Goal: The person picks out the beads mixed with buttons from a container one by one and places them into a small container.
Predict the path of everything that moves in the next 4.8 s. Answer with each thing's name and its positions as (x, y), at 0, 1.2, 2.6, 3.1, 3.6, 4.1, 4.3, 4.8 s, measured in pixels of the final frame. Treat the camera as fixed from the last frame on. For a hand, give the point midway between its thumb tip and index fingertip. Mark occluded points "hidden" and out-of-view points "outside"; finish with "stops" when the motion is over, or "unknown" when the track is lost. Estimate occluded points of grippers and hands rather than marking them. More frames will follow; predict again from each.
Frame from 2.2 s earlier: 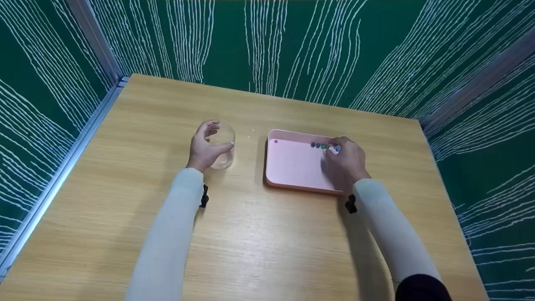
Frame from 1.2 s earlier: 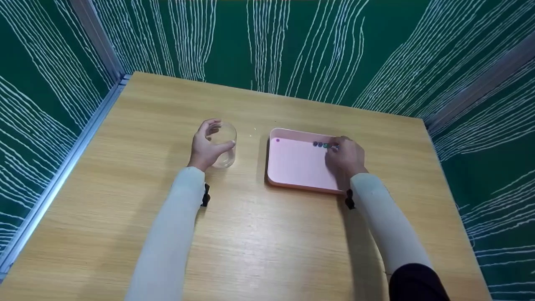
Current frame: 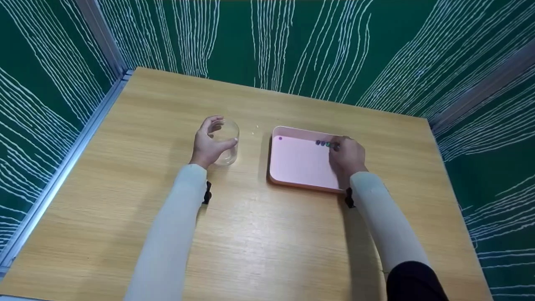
green glass bead: (333, 145) (333, 145) (332, 145) (332, 145) (332, 144) (328, 144) (325, 143) (316, 142)
right hand: (340, 143) (342, 144) (339, 142) (340, 142) (341, 141) (336, 141) (333, 142) (326, 139)

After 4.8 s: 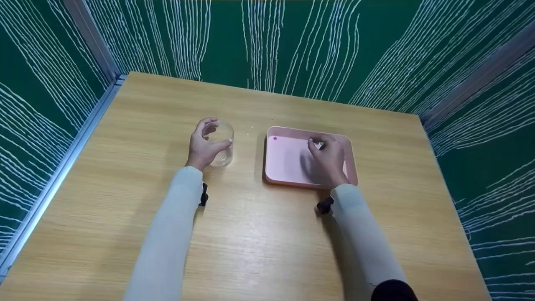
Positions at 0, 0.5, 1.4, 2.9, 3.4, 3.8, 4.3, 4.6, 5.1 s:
green glass bead: (310, 140) (302, 140) (292, 139) (269, 136) (261, 135) (253, 133) (243, 134) (239, 134) (234, 133)
right hand: (320, 138) (313, 138) (302, 136) (279, 133) (270, 132) (264, 130) (254, 132) (250, 132) (245, 130)

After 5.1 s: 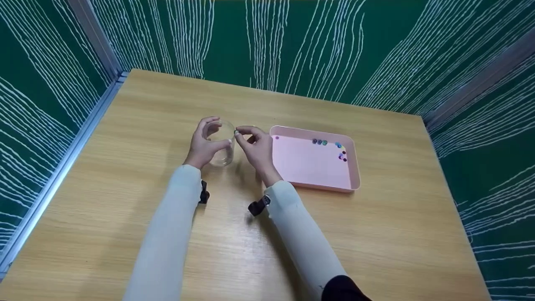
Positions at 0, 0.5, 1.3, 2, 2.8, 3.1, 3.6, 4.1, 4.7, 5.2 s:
right hand: (247, 129) (244, 129) (243, 128) (244, 129) (244, 128) (244, 127) (249, 125) (259, 124) (271, 126) (281, 128)

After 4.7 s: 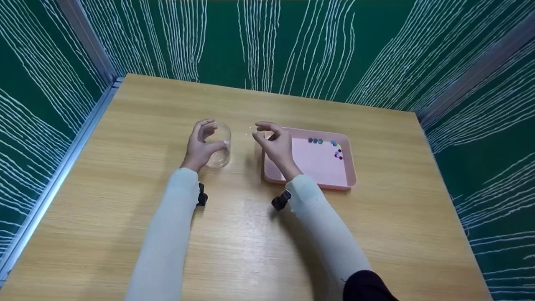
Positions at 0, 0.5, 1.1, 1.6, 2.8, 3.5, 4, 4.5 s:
right hand: (266, 126) (276, 128) (290, 129) (302, 131) (322, 138) (326, 140) stops

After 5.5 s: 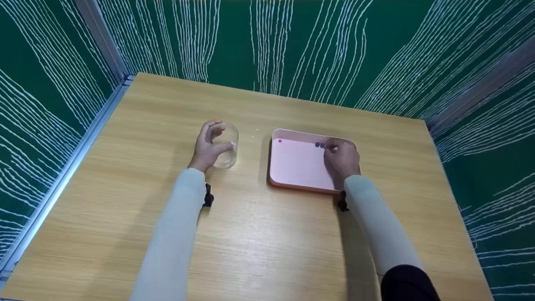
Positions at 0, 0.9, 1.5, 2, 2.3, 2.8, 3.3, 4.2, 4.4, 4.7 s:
green glass bead: (327, 146) (327, 146) (327, 146) (327, 145) (325, 145) (322, 145) (320, 144) (308, 142) (305, 142) (301, 142)
right hand: (336, 146) (336, 146) (338, 146) (337, 144) (334, 144) (331, 143) (329, 141) (317, 140) (314, 140) (310, 140)

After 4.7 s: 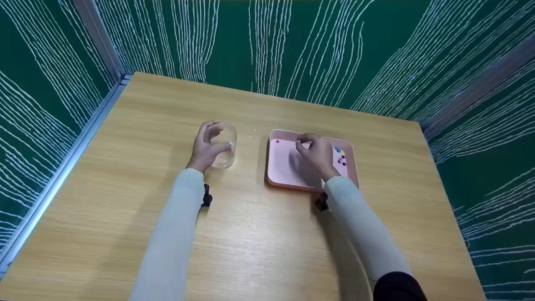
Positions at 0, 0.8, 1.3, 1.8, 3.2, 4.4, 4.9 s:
green glass bead: (298, 142) (279, 140) (267, 139) (257, 137) (235, 137) stops
right hand: (307, 140) (289, 137) (277, 136) (266, 135) (245, 135) stops

